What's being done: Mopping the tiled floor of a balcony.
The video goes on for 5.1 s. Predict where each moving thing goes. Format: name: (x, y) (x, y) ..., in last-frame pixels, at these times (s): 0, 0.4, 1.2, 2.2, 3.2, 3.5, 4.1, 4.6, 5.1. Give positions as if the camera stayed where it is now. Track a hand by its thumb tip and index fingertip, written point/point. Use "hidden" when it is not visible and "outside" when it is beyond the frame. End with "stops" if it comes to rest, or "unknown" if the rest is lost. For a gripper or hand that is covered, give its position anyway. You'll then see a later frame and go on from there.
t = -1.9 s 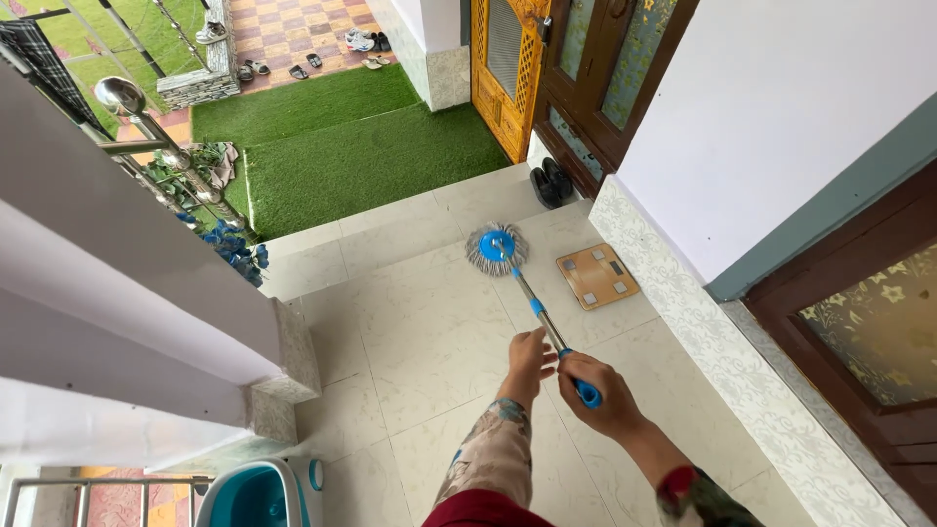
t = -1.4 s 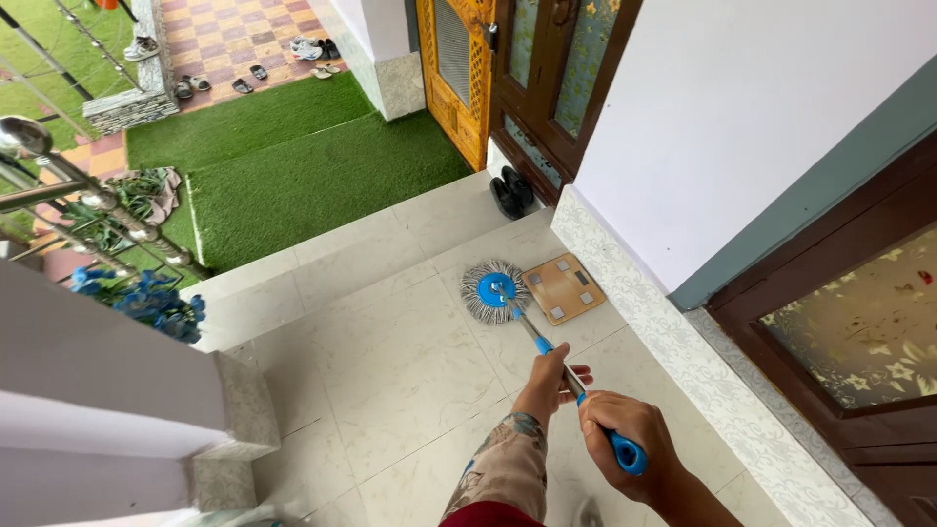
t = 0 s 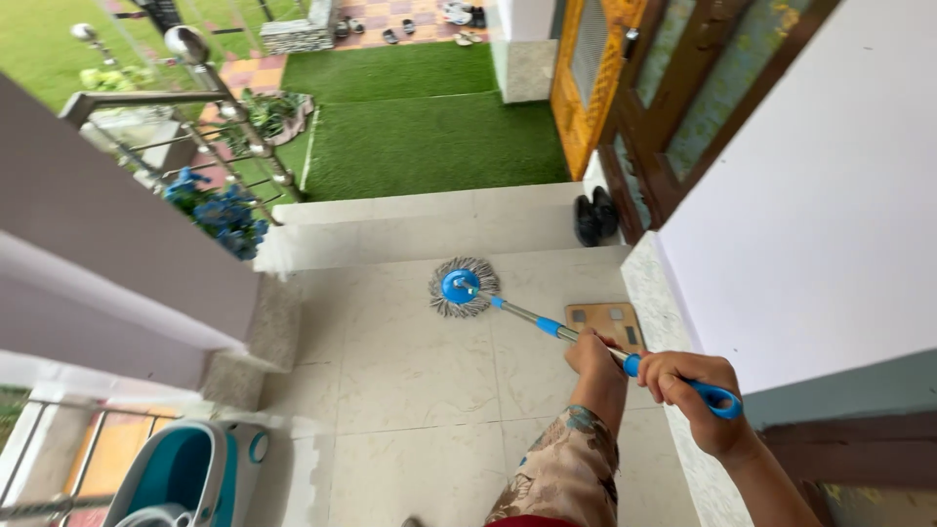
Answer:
spin mop with blue head and steel handle: (548, 325) (388, 318) (341, 311) (450, 405) (404, 399) (530, 435) (513, 525) outside outside
left hand: (593, 330)/(596, 334) (437, 309)/(442, 314) (406, 313)/(406, 314) (561, 462)/(553, 454) (492, 403)/(482, 411) (607, 463)/(600, 461) outside outside outside
right hand: (670, 380)/(672, 403) (459, 333)/(469, 349) (388, 340)/(396, 358) (546, 466)/(546, 499) (493, 463)/(488, 490) outside outside outside outside

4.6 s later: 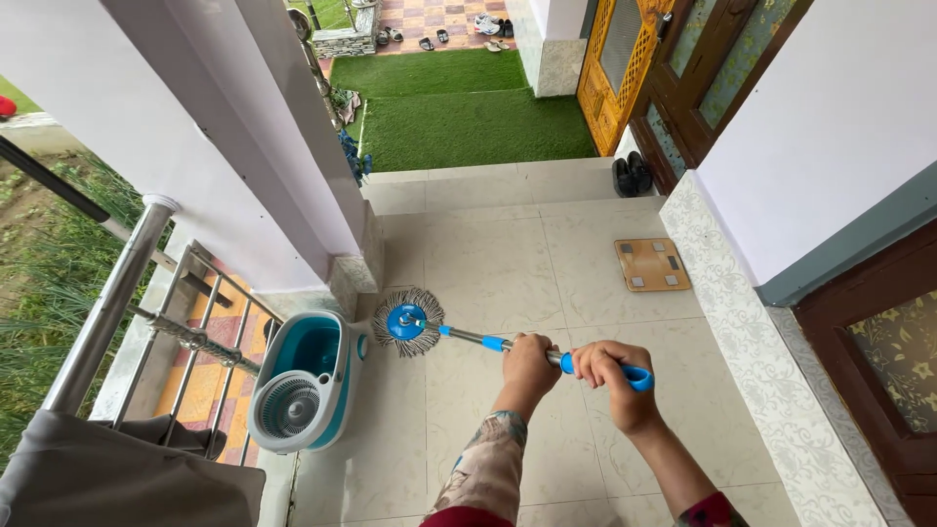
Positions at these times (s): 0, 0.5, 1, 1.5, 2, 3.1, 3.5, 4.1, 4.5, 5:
spin mop with blue head and steel handle: (493, 343) (734, 387) outside (910, 400) (896, 378) (892, 392) (800, 390) (668, 254) (669, 271) (767, 384)
left hand: (557, 353)/(551, 362) (810, 408)/(799, 414) outside outside/(928, 455) (919, 431)/(908, 429) (934, 438)/(925, 429) (832, 428)/(824, 421) (727, 304)/(720, 295) (737, 327)/(728, 320) outside/(902, 371)
right hand: (602, 356)/(608, 381) outside outside outside outside outside outside (763, 276)/(768, 305) (763, 298)/(765, 329) outside

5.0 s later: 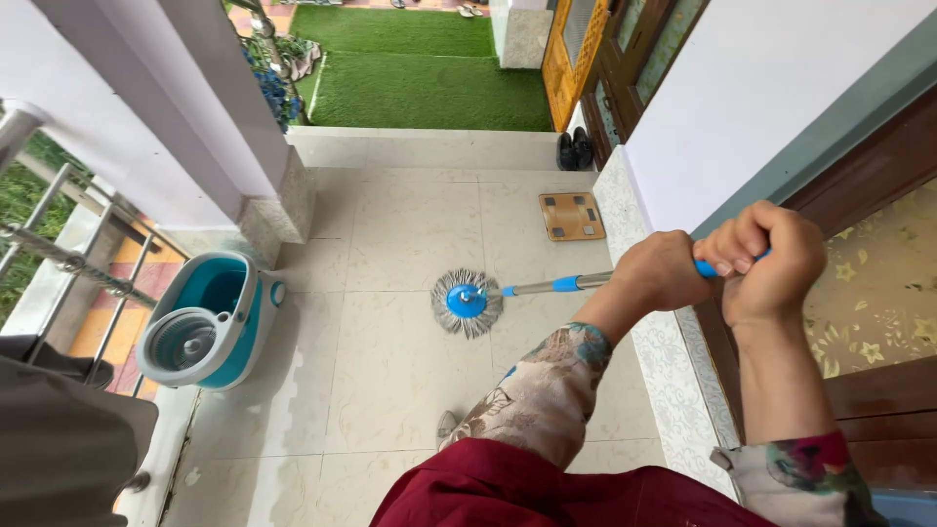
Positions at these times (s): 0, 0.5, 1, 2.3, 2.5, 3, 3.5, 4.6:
spin mop with blue head and steel handle: (565, 284) (469, 227) (394, 187) (277, 170) (285, 162) (405, 247) (544, 348) (653, 293)
left hand: (708, 279)/(681, 279) (577, 240)/(563, 246) (457, 248)/(457, 244) (359, 223)/(358, 217) (360, 224)/(361, 218) (529, 283)/(528, 281) (689, 453)/(686, 447) (694, 363)/(676, 359)
right hand: (753, 214)/(761, 255) (586, 194)/(590, 223) (438, 216)/(439, 242) (312, 179)/(314, 201) (316, 174)/(317, 200) (538, 229)/(529, 262) (756, 436)/(726, 480) (769, 354)/(740, 377)

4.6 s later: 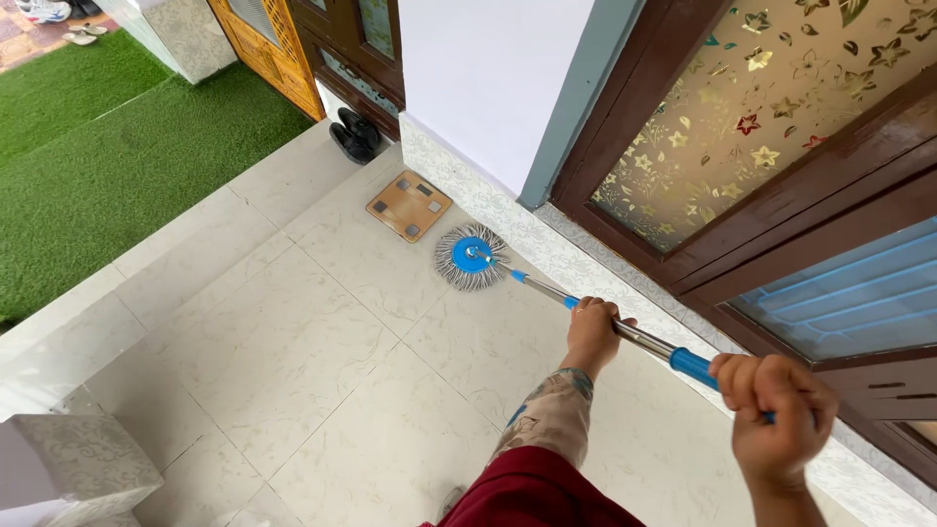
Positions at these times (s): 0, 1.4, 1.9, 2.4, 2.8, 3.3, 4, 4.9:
spin mop with blue head and steel handle: (572, 303) (834, 451) (527, 355) (621, 430) outside outside (533, 437) outside
left hand: (634, 320)/(617, 325) outside/(917, 472) (575, 372)/(561, 350) (669, 440)/(630, 402) outside outside (581, 459)/(564, 423) outside
right hand: (781, 368)/(770, 406) outside (738, 359)/(731, 375) (911, 520)/outside outside outside outside outside

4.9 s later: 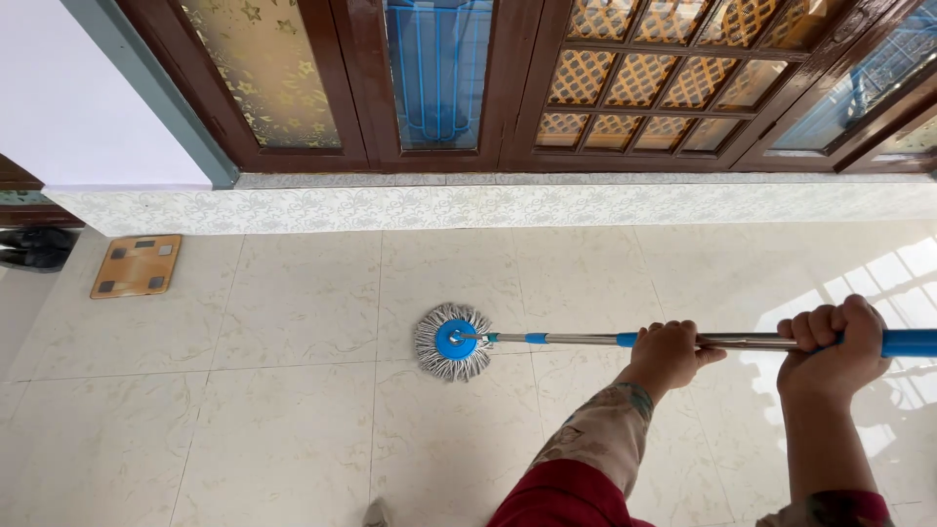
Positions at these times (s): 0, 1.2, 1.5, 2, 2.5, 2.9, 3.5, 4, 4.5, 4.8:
spin mop with blue head and steel handle: (624, 340) (261, 389) (421, 394) (719, 424) (526, 434) (258, 490) (497, 445) (643, 403) (652, 301) (733, 274)
left hand: (728, 355)/(690, 350) (343, 365)/(335, 376) (487, 373)/(488, 378) (821, 448)/(792, 421) (601, 437)/(586, 415) (335, 450)/(331, 453) (552, 427)/(551, 429) (679, 399)/(680, 402) (673, 305)/(673, 308) (748, 298)/(752, 298)
right hand: (840, 310)/(846, 331) (354, 336)/(358, 363) (560, 340)/(567, 372) outside (708, 355)/(719, 383) (358, 416)/(369, 440) (654, 428)/(660, 464) (836, 405)/(847, 437) (804, 282)/(813, 304) (897, 275)/(898, 294)

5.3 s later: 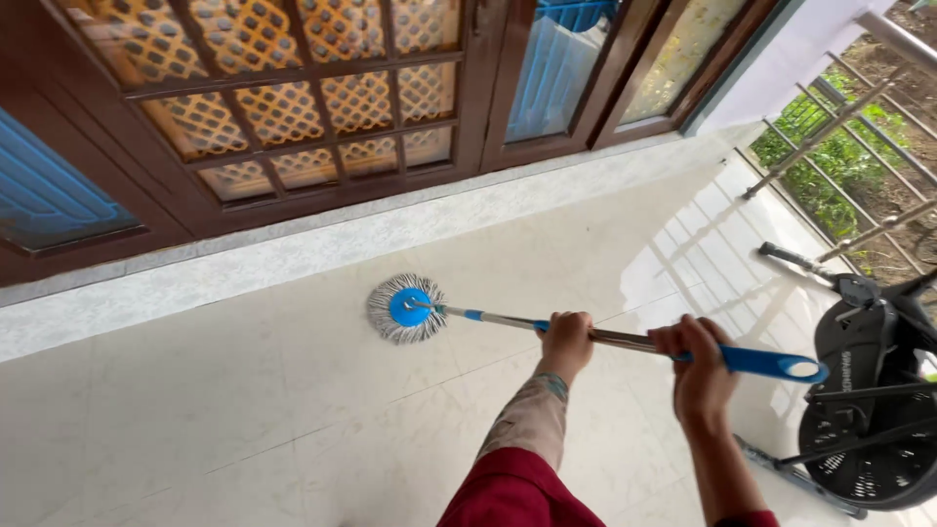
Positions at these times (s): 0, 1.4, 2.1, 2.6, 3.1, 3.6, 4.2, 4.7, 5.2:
spin mop with blue head and steel handle: (540, 325) (583, 243) (799, 194) outside outside (783, 217) (853, 276) (883, 324) (617, 316)
left hand: (587, 334)/(590, 332) (609, 258)/(607, 259) (825, 220)/(823, 217) outside outside (827, 217)/(810, 229) (900, 299)/(879, 311) outside (657, 308)/(652, 313)
right hand: (687, 317)/(685, 338) (720, 213)/(722, 228) outside outside outside outside outside outside (797, 266)/(810, 277)

